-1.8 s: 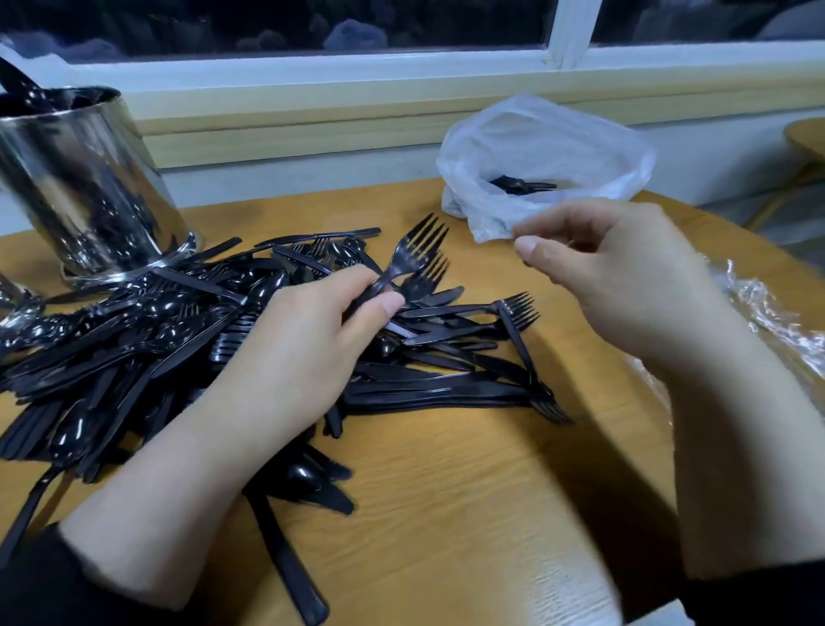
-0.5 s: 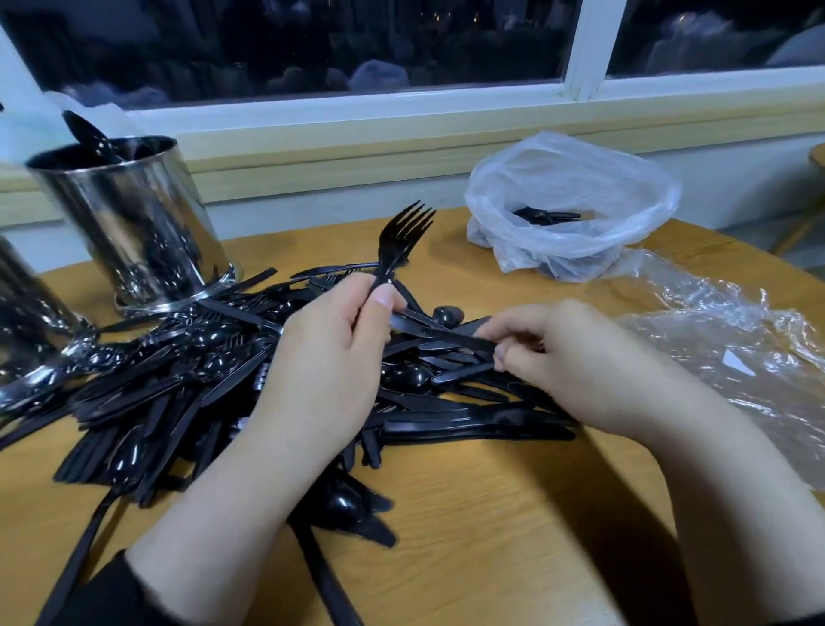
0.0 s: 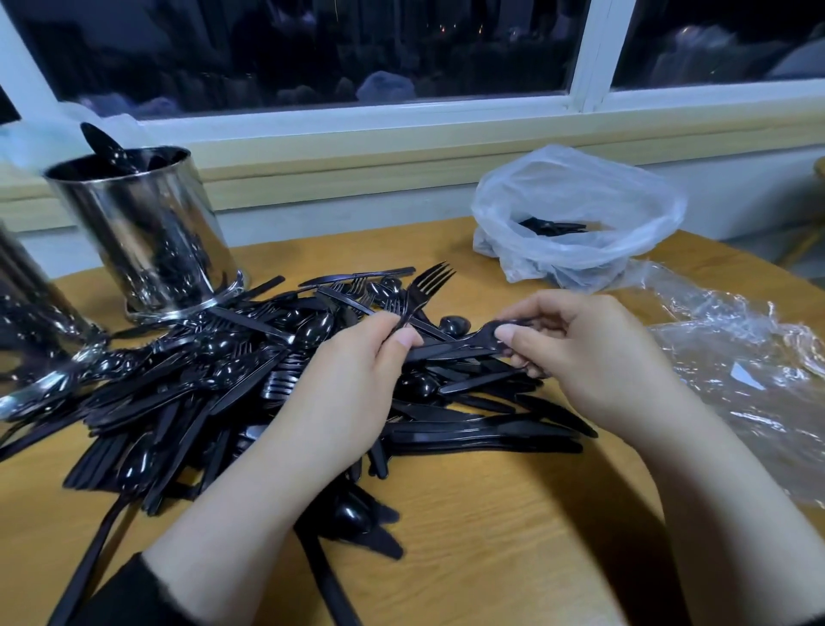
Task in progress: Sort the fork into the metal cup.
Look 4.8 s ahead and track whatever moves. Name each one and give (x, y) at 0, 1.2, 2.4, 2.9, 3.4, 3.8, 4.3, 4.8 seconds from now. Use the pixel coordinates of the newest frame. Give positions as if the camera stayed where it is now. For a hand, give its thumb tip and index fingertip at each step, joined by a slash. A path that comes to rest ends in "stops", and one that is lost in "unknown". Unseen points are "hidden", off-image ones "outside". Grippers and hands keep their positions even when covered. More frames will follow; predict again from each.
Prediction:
bunch of black plastic forks: (405, 314) (401, 309) (404, 320) (390, 304) (409, 301) (436, 316) (430, 305) (397, 304)
black plastic fork: (500, 350) (500, 350) (505, 356) (518, 330) (457, 334) hidden hidden hidden
left hand: (408, 327)/(421, 354) (409, 319)/(430, 342) (416, 325)/(432, 349) (397, 319)/(422, 330) (412, 322)/(440, 332) (438, 331)/(468, 352) (405, 320)/(423, 344) (358, 329)/(380, 350)
right hand: (497, 329)/(497, 329) (536, 362)/(517, 330) (532, 361)/(531, 350) (552, 315)/(551, 308) (488, 298)/(481, 268) (447, 289)/(444, 301) (436, 278)/(432, 288) (412, 272)/(400, 287)

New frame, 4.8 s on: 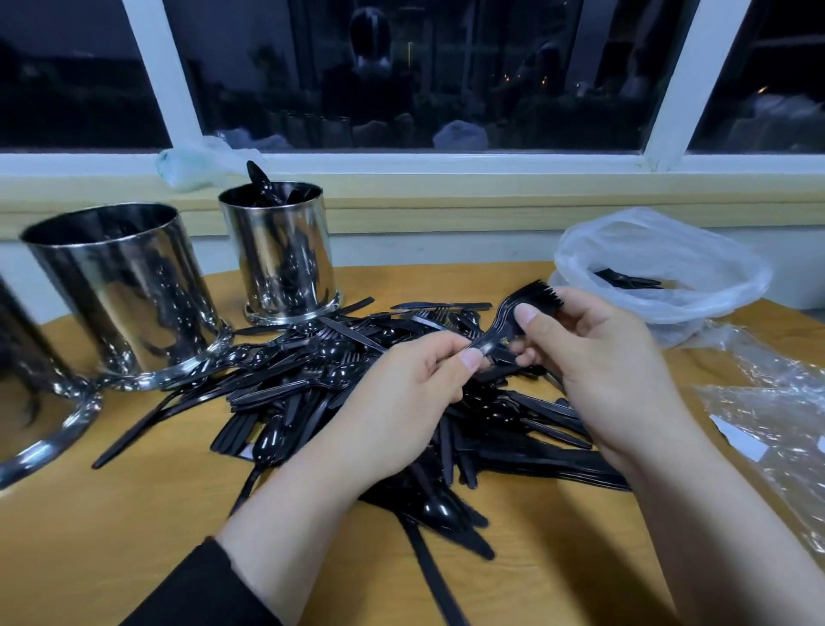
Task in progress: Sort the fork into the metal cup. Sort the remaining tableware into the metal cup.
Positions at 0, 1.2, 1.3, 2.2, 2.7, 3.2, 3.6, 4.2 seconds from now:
bunch of black plastic forks: (496, 334) (114, 217) (120, 216) stops
black plastic spoon: (254, 475) (254, 475) (254, 475) (242, 493) (204, 394) (202, 373) (181, 365) (221, 375)
black plastic spoon: hidden hidden hidden hidden hidden (315, 420) (309, 367) (249, 389)
left hand: (469, 351)/(484, 372) (53, 338)/(77, 346) (65, 342)/(87, 353) (277, 452)/(245, 469) (212, 386)/(207, 415) (197, 376)/(212, 375) (183, 373)/(191, 400) (212, 376)/(238, 398)
right hand: (520, 309)/(511, 321) (77, 185)/(116, 166) (128, 183)/(147, 194) (339, 386)/(339, 419) (340, 337)/(333, 338) (329, 374)/(330, 354) (331, 354)/(325, 357) (262, 362)/(251, 348)

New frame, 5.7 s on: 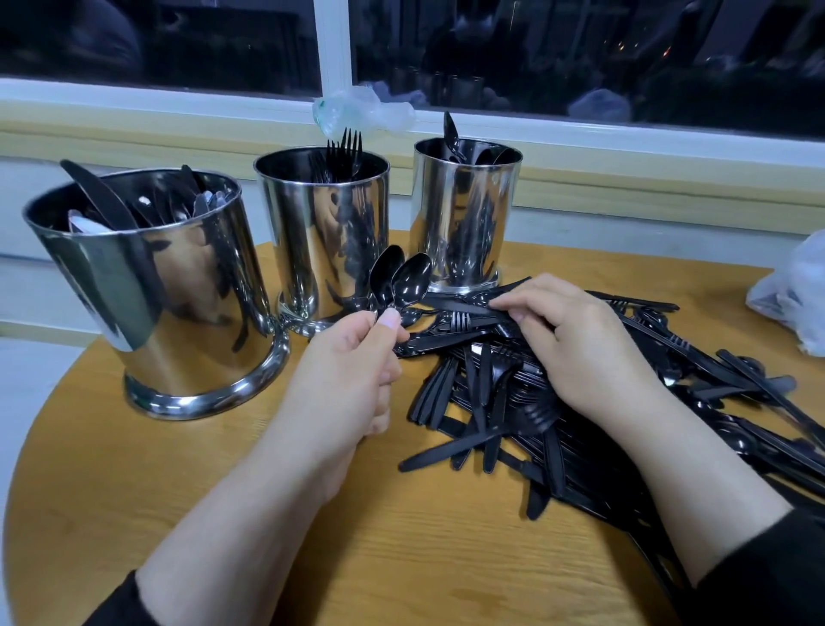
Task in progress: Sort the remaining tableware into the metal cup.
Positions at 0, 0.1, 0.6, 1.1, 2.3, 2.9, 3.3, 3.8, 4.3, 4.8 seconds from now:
black plastic spoon: (380, 310) (378, 308) (362, 311) (416, 331) (303, 298) (290, 288) (288, 279) (313, 300) (300, 302) (290, 291)
black plastic spoon: (397, 307) (393, 306) (378, 308) (435, 340) (336, 300) (317, 284) (315, 273) (342, 294) hidden hidden
black plastic spoon: hidden hidden (479, 380) (455, 359) hidden hidden hidden hidden hidden hidden
black plastic spoon: hidden hidden hidden hidden (390, 341) (395, 305) (392, 348) (361, 337) (325, 294) (308, 286)
black plastic spoon: hidden hidden hidden hidden (334, 359) (334, 359) (334, 359) (334, 359) (334, 359) (340, 341)
black plastic fork: (480, 439) (468, 460) stops
left hand: (388, 311)/(404, 341) (384, 312)/(401, 346) (376, 309)/(392, 341) (426, 337)/(439, 366) (323, 301)/(321, 335) (305, 289)/(309, 323) (308, 282)/(309, 325) (334, 308)/(348, 333) (318, 302)/(319, 341) (305, 293)/(304, 335)
right hand: (518, 310)/(492, 305) (524, 301)/(495, 296) (514, 346)/(484, 345) (473, 330)/(475, 299) (402, 345)/(395, 327) (426, 305)/(409, 305) (426, 319)/(413, 331) (377, 299)/(384, 298) (372, 323)/(386, 301) (389, 318)/(392, 318)

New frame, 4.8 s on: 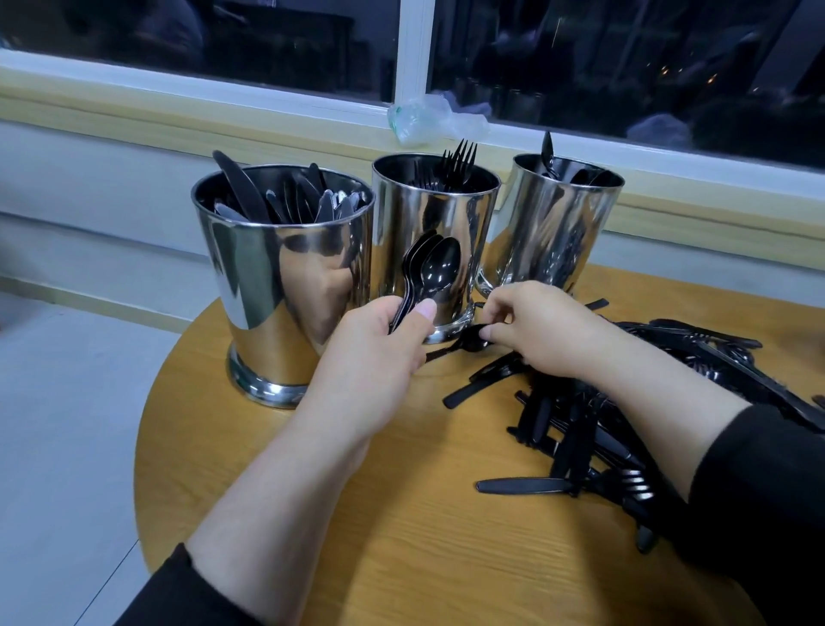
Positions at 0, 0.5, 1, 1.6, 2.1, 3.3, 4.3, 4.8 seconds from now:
black plastic spoon: (407, 294) (436, 312) (429, 315) (426, 309) (458, 315) (567, 235) (576, 170) (576, 170)
black plastic spoon: (451, 348) (486, 350) hidden hidden hidden hidden hidden hidden
black plastic spoon: (507, 329) (507, 329) (507, 329) (526, 290) (541, 320) hidden hidden hidden
left hand: (427, 299)/(412, 338) (463, 317)/(475, 351) (455, 317)/(457, 346) (447, 310)/(458, 341) (494, 319)/(512, 349) (542, 260)/(553, 269) (540, 287)/(555, 301) (600, 362)/(586, 369)
right hand: (480, 329)/(484, 329) (511, 291)/(513, 286) (510, 317)/(502, 294) (527, 255)/(507, 249) (544, 267)/(546, 292) (624, 190)/(623, 175) (635, 245)/(642, 276) (732, 414)/(718, 427)

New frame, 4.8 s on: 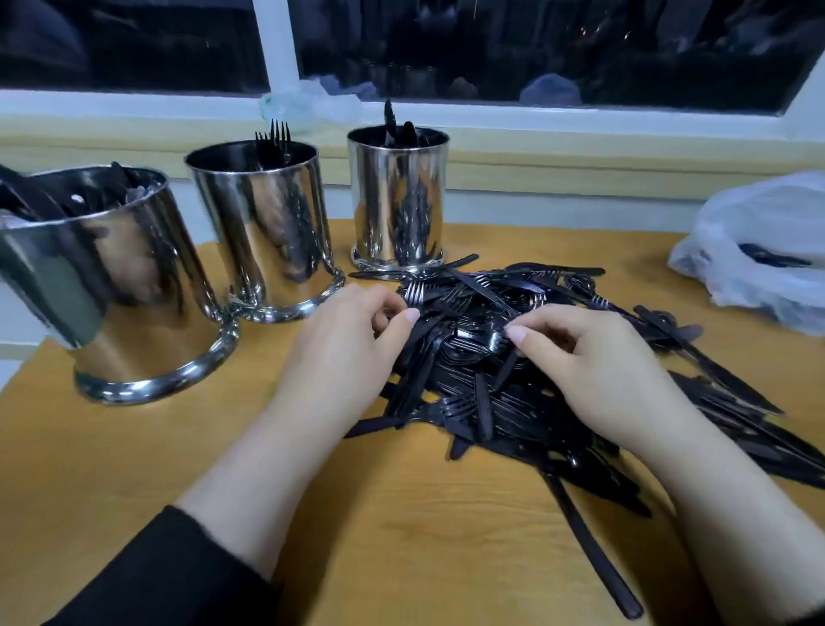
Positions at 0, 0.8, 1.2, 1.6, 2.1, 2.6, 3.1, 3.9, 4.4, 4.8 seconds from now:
black plastic fork: hidden (423, 319) (468, 271) (515, 334) (514, 337) (521, 326) (538, 323) (533, 335) (531, 334) (529, 323)
black plastic fork: hidden hidden hidden (422, 297) (402, 319) (518, 305) hidden hidden hidden hidden
black plastic fork: hidden hidden hidden hidden hidden hidden hidden (384, 316) (428, 275) (517, 294)
left hand: (410, 306)/(407, 315) (421, 316)/(413, 325) (442, 279)/(444, 306) (429, 293)/(424, 302) (396, 313)/(393, 317) (477, 317)/(490, 333) (497, 317)/(492, 362) (398, 314)/(375, 336) (402, 274)/(401, 313) (470, 305)/(489, 337)
right hand: (513, 329)/(505, 342) (521, 316)/(512, 335) (513, 315)/(502, 304) (534, 302)/(520, 319) (531, 303)/(515, 322) (531, 297)/(539, 316) (578, 273)/(545, 290) (556, 277)/(553, 319) (549, 278)/(539, 301) (551, 281)/(554, 313)

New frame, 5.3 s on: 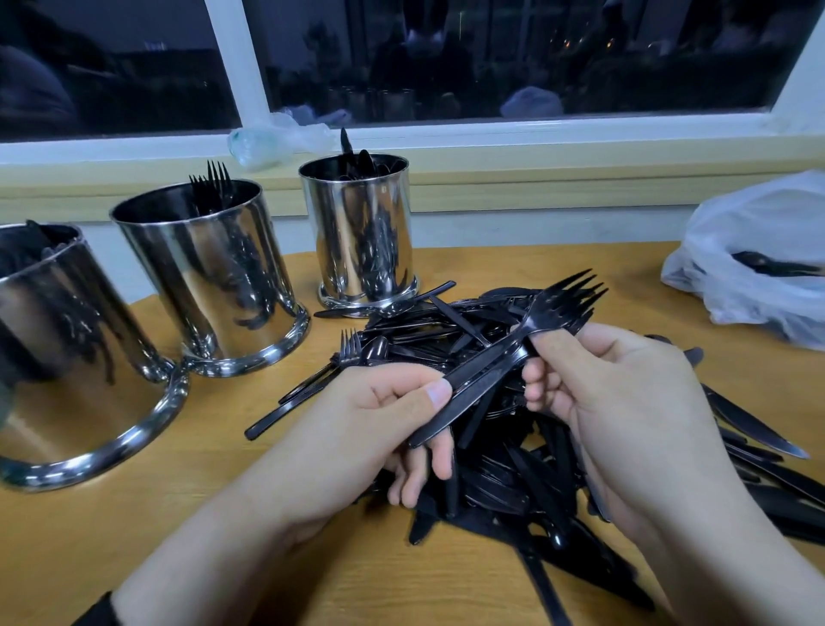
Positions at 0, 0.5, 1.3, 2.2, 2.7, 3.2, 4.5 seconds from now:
black plastic fork: (500, 369) (496, 352) (487, 375) (475, 384) (474, 379) (464, 386) (474, 398)
black plastic fork: (505, 345) (466, 323) hidden hidden hidden hidden hidden
black plastic fork: hidden hidden (344, 374) (452, 369) hidden hidden hidden
left hand: (450, 384)/(442, 450) (423, 356)/(403, 416) (362, 364)/(323, 396) (430, 381)/(438, 402) (452, 383)/(476, 421) (353, 337)/(332, 377) (388, 395)/(370, 417)
right hand: (528, 337)/(521, 365) (509, 328)/(500, 324) (516, 330)/(495, 341) (490, 338)/(491, 367) (484, 347)/(488, 373) (505, 339)/(497, 346) (502, 337)/(500, 357)

